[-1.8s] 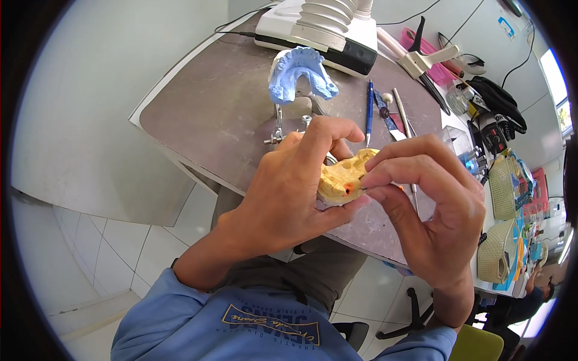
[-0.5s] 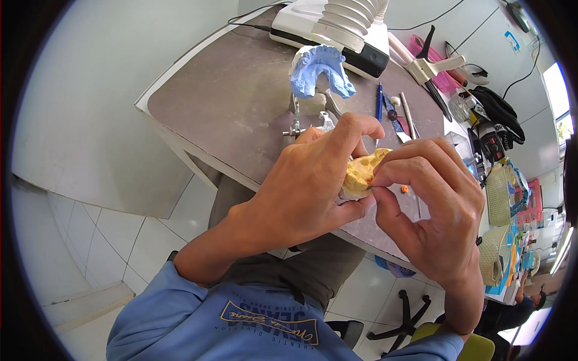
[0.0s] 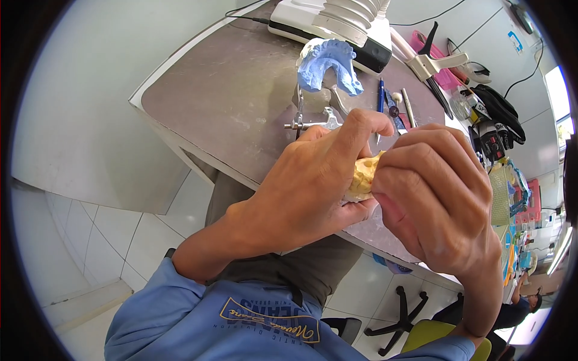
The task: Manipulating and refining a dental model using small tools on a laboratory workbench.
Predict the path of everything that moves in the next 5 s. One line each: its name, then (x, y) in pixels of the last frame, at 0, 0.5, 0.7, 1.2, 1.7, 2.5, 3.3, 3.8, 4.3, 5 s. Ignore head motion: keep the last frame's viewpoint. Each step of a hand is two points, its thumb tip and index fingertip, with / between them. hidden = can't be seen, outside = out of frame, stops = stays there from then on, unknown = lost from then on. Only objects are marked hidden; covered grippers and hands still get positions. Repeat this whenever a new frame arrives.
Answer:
yellow dental model on metal articulator with blue cast: (363, 175) (353, 170) (359, 172) (360, 175) (357, 169) (374, 115) (358, 119) (389, 146) (394, 155) (384, 156)
tiny metal implant abutment: (370, 181) (370, 179) (369, 178) (372, 173) (376, 167) (400, 113) (376, 116) (411, 148) (414, 157) (399, 157)
left hand: (370, 195)/(391, 126) (364, 187)/(370, 115) (365, 189)/(369, 117) (373, 188)/(377, 120) (355, 200)/(358, 147) (379, 182)/(362, 89) (369, 192)/(348, 91) (383, 201)/(383, 125) (384, 209)/(392, 136) (377, 201)/(385, 142)
right hand: (383, 190)/(390, 179) (383, 186)/(386, 178) (387, 189)/(389, 178) (381, 188)/(383, 179) (380, 196)/(396, 157) (404, 105)/(411, 109) (410, 118)/(418, 105) (429, 155)/(433, 143) (429, 164)/(432, 155) (417, 168)/(421, 157)

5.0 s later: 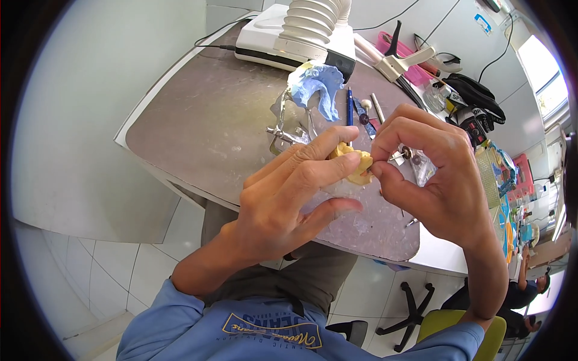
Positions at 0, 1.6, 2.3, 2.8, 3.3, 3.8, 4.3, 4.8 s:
yellow dental model on metal articulator with blue cast: (356, 169) (333, 185) (328, 180) (344, 185) (348, 177) (341, 180) stops
small silver screwdriver with red band: (399, 196) (399, 196) (399, 196) (399, 196) (397, 197) (414, 171) (434, 165) (405, 185)
tiny metal implant abutment: (371, 168) hidden (345, 181) (361, 179) (358, 181) (355, 184) stops
left hand: (357, 211)/(353, 158) (340, 208)/(342, 167) (336, 219)/(343, 167) (337, 221)/(351, 172) (339, 220)/(348, 175) (339, 219)/(349, 176) (345, 224)/(349, 182) (348, 224)/(350, 180)
right hand: (390, 175)/(392, 165) (360, 183)/(368, 172) (352, 182)/(368, 170) (398, 159)/(398, 150) (399, 184)/(400, 169) (419, 168)/(412, 154) (447, 154)/(442, 125) (420, 188)/(435, 157)

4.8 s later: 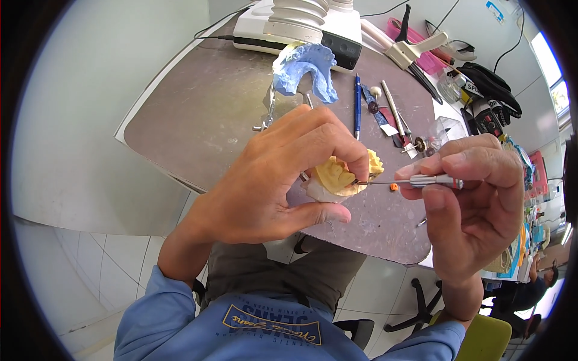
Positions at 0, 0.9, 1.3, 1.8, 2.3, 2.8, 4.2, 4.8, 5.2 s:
yellow dental model on metal articulator with blue cast: (340, 176) (338, 176) (339, 176) (335, 177) (336, 177) (336, 177) (344, 175) (308, 169) (327, 189)
small silver screwdriver with red band: (415, 181) (402, 197) (401, 186) (376, 190) (402, 182) (395, 190) (421, 171) (401, 174) (438, 179)
tiny metal implant abutment: (357, 182) (355, 183) hidden hidden hidden hidden (354, 179) (317, 173) hidden
left hand: (350, 224)/(351, 175) (351, 223)/(350, 174) (350, 221)/(350, 175) (347, 217)/(346, 172) (347, 220)/(346, 175) (345, 218)/(345, 173) (328, 191)/(337, 163) (293, 186)/(304, 160) (322, 208)/(333, 182)
right hand: (432, 187)/(449, 149) (415, 205)/(432, 191) (390, 197)/(423, 177) (364, 209)/(421, 186) (379, 210)/(420, 178) (360, 209)/(408, 176) (417, 172)/(422, 166) (410, 181)/(414, 173) (433, 181)/(444, 170)

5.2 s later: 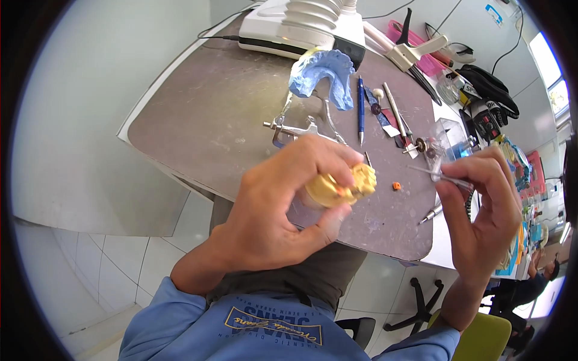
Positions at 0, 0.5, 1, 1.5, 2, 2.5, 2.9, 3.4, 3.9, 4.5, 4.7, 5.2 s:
yellow dental model on metal articulator with blue cast: (339, 186) (364, 209) (366, 206) (368, 202) (370, 199) (370, 197) (366, 197) (367, 197) (367, 197) (368, 197) (371, 197) (369, 193)
small silver screwdriver with red band: (443, 177) (409, 229) (390, 234) (392, 229) (396, 223) (404, 222) (404, 224) (405, 220) (402, 220) (411, 173) stops
left hand: (333, 204)/(345, 178) (345, 229)/(355, 215) (350, 229)/(359, 211) (352, 223)/(362, 206) (350, 219)/(365, 199) (351, 218)/(364, 199) (348, 219)/(364, 201) (347, 218)/(364, 200) (348, 216)/(365, 200) (349, 216)/(365, 195) (350, 216)/(367, 193) (354, 214)/(367, 192)
right hand: (438, 179)/(449, 169) (402, 234)/(412, 215) (387, 248)/(399, 228) (380, 240)/(405, 240) (382, 238)/(404, 217) (386, 232)/(413, 213) (384, 236)/(407, 219) (384, 238)/(410, 212) (407, 226)/(414, 216) (419, 181)/(423, 173) (402, 200)/(406, 187) (376, 228)/(380, 206)

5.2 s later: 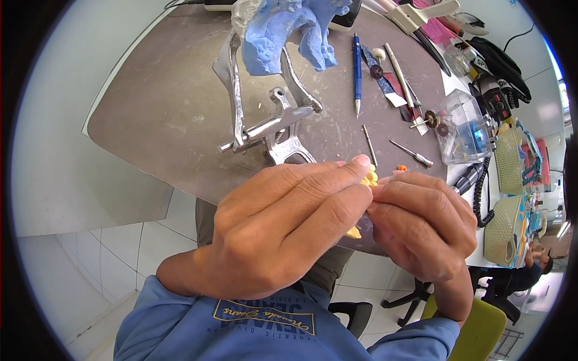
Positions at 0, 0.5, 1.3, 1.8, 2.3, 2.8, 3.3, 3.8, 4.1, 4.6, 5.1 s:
yellow dental model on metal articulator with blue cast: (365, 183) (365, 187) (364, 187) (365, 190) (360, 189) (315, 178) (303, 177) (307, 177) (314, 179) (313, 174) (310, 173)
cream woven basket with blue items: (511, 161) (511, 161) (511, 161) (511, 161) (511, 161) (511, 161) (511, 161) (507, 154) (509, 153) (511, 137) (511, 137)
left hand: (345, 208)/(362, 185) (343, 208)/(357, 191) (341, 207)/(352, 194) (340, 213)/(349, 197) (337, 211)/(349, 196) (308, 202)/(327, 187) (294, 201)/(311, 188) (296, 199)/(310, 186) (304, 193)/(330, 179) (311, 190)/(328, 174) (304, 190)/(321, 175)
right hand: (373, 225)/(379, 201) (369, 222)/(377, 206) (368, 217)/(378, 203) (370, 210)/(389, 214) (439, 160)/(442, 155) (411, 147)/(410, 140) (540, 196)/(542, 199) (513, 174)/(519, 181) (516, 170)/(521, 175) (542, 168)/(543, 172) (482, 252)/(506, 250)

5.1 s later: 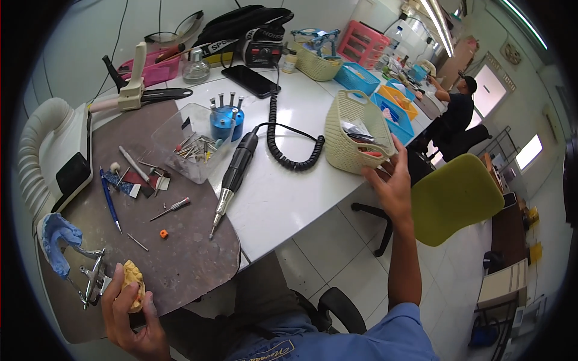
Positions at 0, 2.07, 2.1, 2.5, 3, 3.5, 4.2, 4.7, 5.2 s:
yellow dental model on metal articulator with blue cast: (132, 284) (130, 298) (130, 297) (129, 302) (128, 304) (129, 303) (148, 293) (155, 295) (160, 305)
small orange dental piece: (163, 234) (141, 294) (138, 295) (129, 307) (130, 308) (129, 306) (147, 299) (152, 308) (152, 310)
cream woven basket with packets and tools: (359, 134) (326, 96) stops
left hand: (143, 293)/(133, 283) (152, 303)/(120, 300) (152, 303)/(120, 299) (154, 305)/(117, 296) (157, 309)/(113, 296) (160, 309)/(114, 295) (169, 300)/(138, 302) (164, 308)/(146, 311) (169, 314)/(158, 318)
right hand: (363, 168)/(392, 136) (156, 294)/(137, 276) (154, 295)/(135, 279) (148, 301)/(120, 295) (150, 303)/(120, 298) (150, 301)/(120, 295) (165, 300)/(142, 288) (173, 304)/(141, 263) (171, 311)/(146, 272)

